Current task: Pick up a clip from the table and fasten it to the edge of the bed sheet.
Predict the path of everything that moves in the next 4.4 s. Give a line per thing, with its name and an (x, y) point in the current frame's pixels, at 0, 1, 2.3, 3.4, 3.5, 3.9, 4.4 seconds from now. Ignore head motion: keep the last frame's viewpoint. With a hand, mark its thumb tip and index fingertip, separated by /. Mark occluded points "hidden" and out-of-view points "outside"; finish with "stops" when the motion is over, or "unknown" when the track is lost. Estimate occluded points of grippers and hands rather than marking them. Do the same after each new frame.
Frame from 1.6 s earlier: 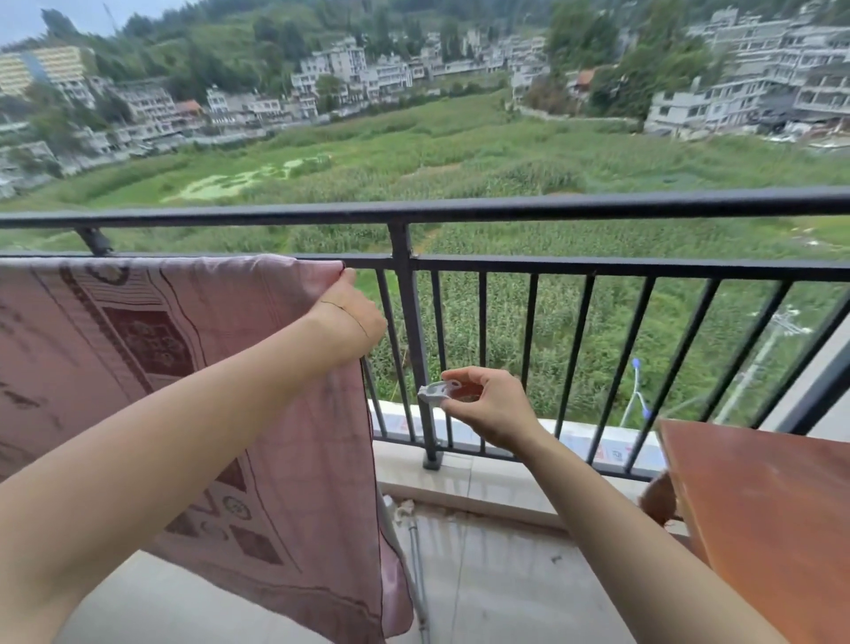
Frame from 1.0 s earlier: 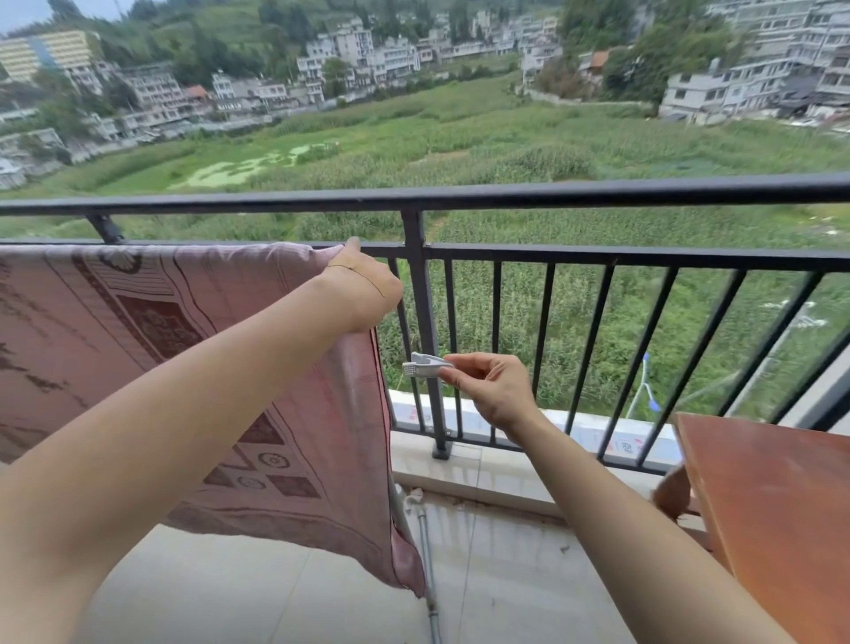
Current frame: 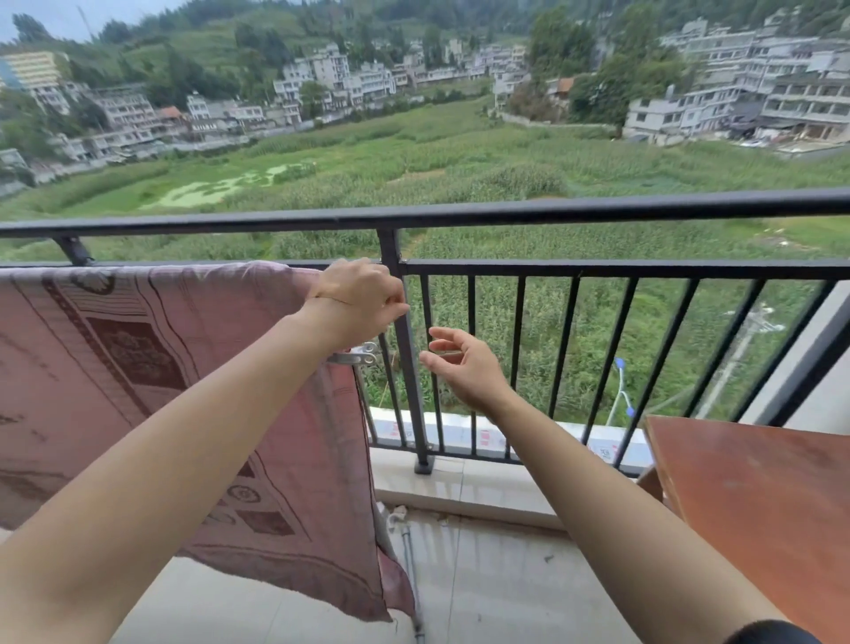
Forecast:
gray plastic clip: hidden outside (483, 536) (448, 534) (445, 533) (417, 526) (395, 503)
pink patterned bed sheet: (186, 432) (186, 432) (186, 432) (257, 444) (255, 444) (256, 439) (253, 435)
left hand: (406, 304)/(393, 307) outside (390, 602)/(387, 571) (378, 472)/(379, 473) (375, 479)/(378, 481) (381, 477)/(384, 480) (382, 480)/(385, 483)
right hand: (420, 355)/(428, 332) outside (479, 544)/(492, 538) (450, 544)/(459, 532) (447, 542)/(456, 531) (424, 530)/(427, 531) (398, 505)/(400, 507)

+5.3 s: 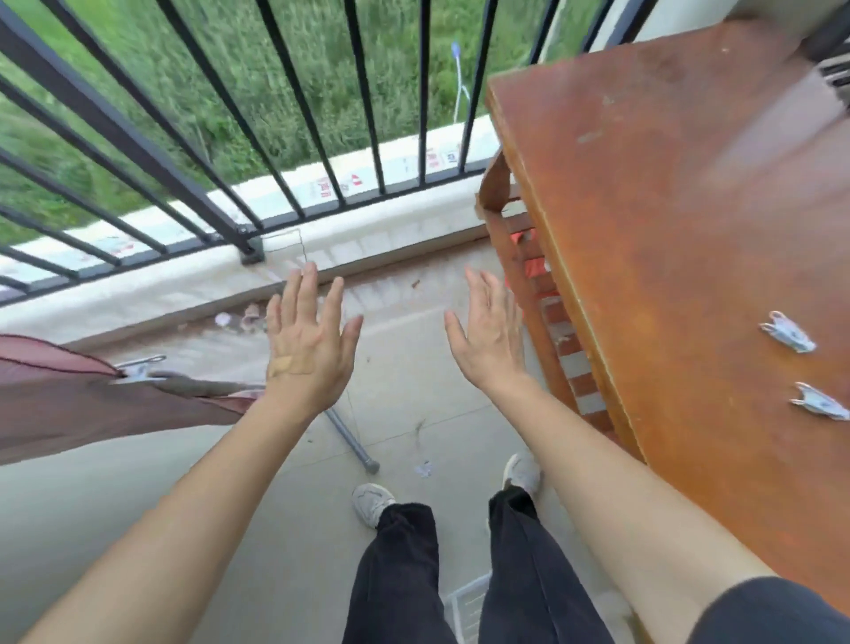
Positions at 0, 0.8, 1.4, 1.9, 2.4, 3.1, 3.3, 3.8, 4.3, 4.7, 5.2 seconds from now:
gray plastic clip: (821, 402) outside (497, 372) hidden hidden hidden hidden hidden hidden hidden hidden
left hand: (354, 318)/(335, 287) (668, 394)/(651, 363) (302, 461)/(276, 440) unknown
right hand: (452, 311)/(473, 270) (788, 405)/(803, 384) (427, 343)/(427, 310) outside unknown

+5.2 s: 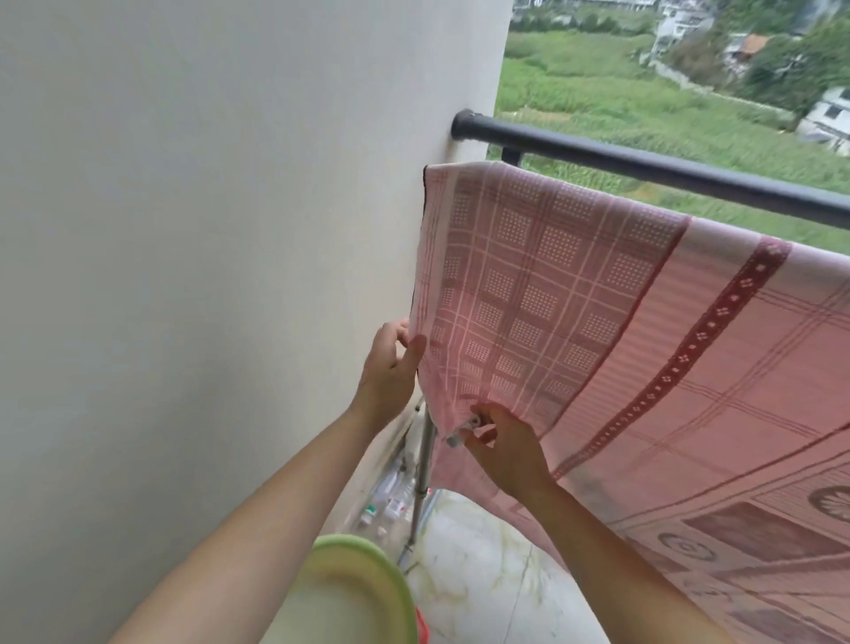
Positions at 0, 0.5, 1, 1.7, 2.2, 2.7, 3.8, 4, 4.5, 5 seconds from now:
gray plastic clip: (462, 430) (490, 394) (534, 170) (506, 182) (505, 190) (503, 188) (503, 198) (499, 198) (381, 237) (402, 303)
pink patterned bed sheet: (664, 412) (712, 439) (728, 463) (702, 443) (692, 439) (701, 435) (658, 429) (660, 434) (633, 428) (624, 421)
left hand: (426, 332)/(420, 350) (438, 332)/(460, 322) (451, 250)/(492, 256) (479, 276)/(497, 294) (494, 270)/(501, 286) (463, 255)/(472, 263) (428, 322)/(434, 331) (426, 332)/(432, 340) (418, 325)/(425, 324) (422, 328)/(422, 326)
right hand: (460, 428)/(470, 407) (491, 398)/(501, 370) (547, 161)/(566, 115) (533, 147)/(544, 154) (531, 156)/(545, 164) (527, 156)/(542, 163) (519, 175)/(539, 156) (510, 182)/(527, 139) (378, 244)/(376, 204) (384, 296)/(377, 286)

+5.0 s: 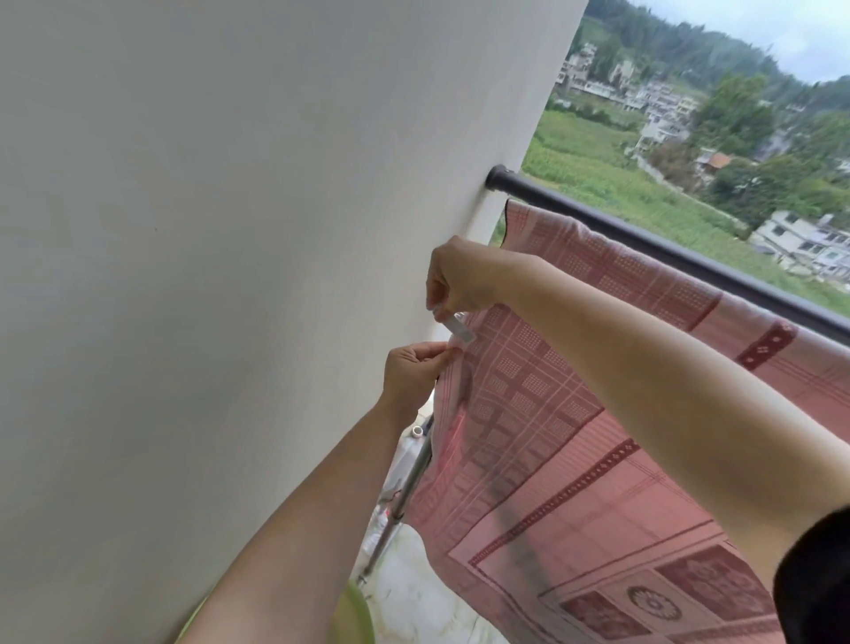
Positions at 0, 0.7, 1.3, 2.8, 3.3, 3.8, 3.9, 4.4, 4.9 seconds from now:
pink patterned bed sheet: (637, 465) (686, 491) (537, 388) stops
left hand: (459, 352)/(455, 350) (453, 359)/(455, 352) (681, 584)/(671, 583) unknown
right hand: (439, 317)/(432, 306) (501, 325)/(485, 313) outside unknown

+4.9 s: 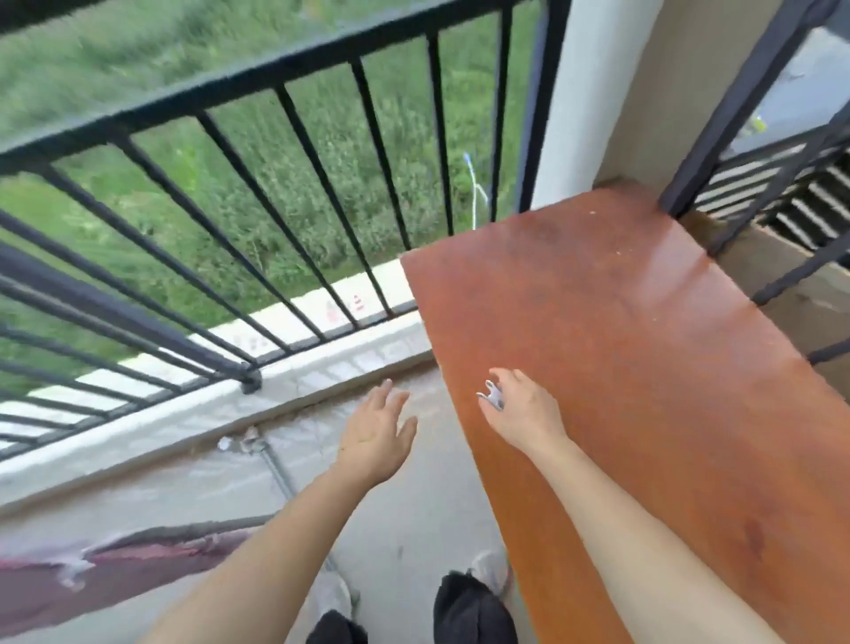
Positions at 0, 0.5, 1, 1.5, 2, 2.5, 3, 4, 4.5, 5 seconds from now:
gray plastic clip: (491, 394) outside outside outside outside outside outside outside outside outside
pink patterned bed sheet: (93, 584) (93, 584) (93, 584) (93, 584) (93, 584) (93, 584) (93, 584) outside outside outside
left hand: (411, 415)/(403, 391) outside outside unknown
right hand: (480, 396)/(490, 375) outside outside outside outside outside outside outside outside outside

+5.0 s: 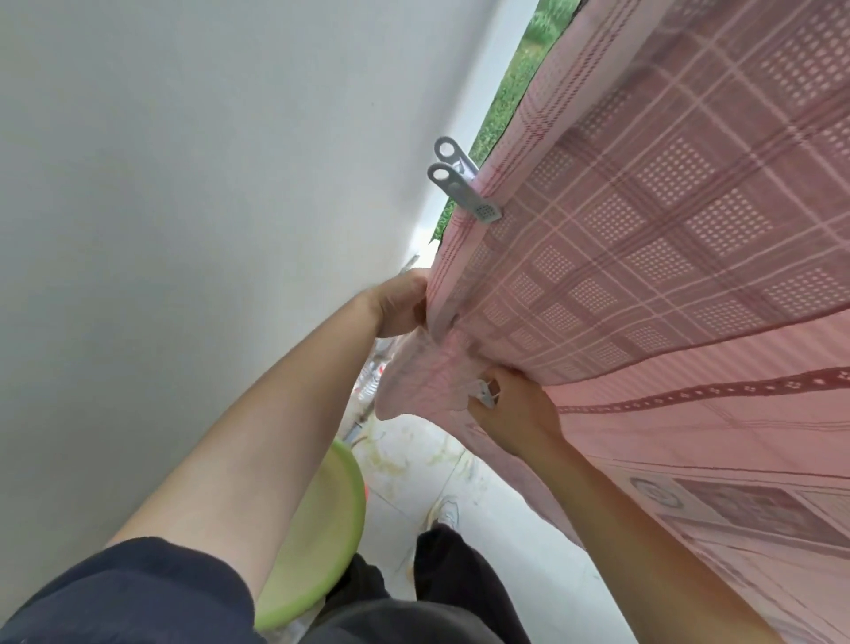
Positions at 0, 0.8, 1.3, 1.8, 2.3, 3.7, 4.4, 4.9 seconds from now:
gray plastic clip: (485, 392) (492, 407) (478, 388) (439, 381) (451, 354) (395, 290) (430, 342) (434, 355)
pink patterned bed sheet: (677, 319) (694, 344) (673, 330) (657, 332) (652, 324) (521, 376) (553, 356) (576, 357)
left hand: (463, 299)/(473, 299) (470, 297)/(484, 286) (446, 289)/(439, 296) (412, 308)/(418, 315) (428, 348)/(439, 314) (395, 345)/(401, 348) (423, 294)/(425, 312) (414, 327)/(421, 336)
right hand: (471, 396)/(478, 378) (478, 408)/(485, 392) (465, 387)/(470, 371) (437, 378)/(425, 348) (472, 359)/(446, 334) (371, 287)/(388, 268) (447, 357)/(433, 344) (425, 367)/(427, 344)

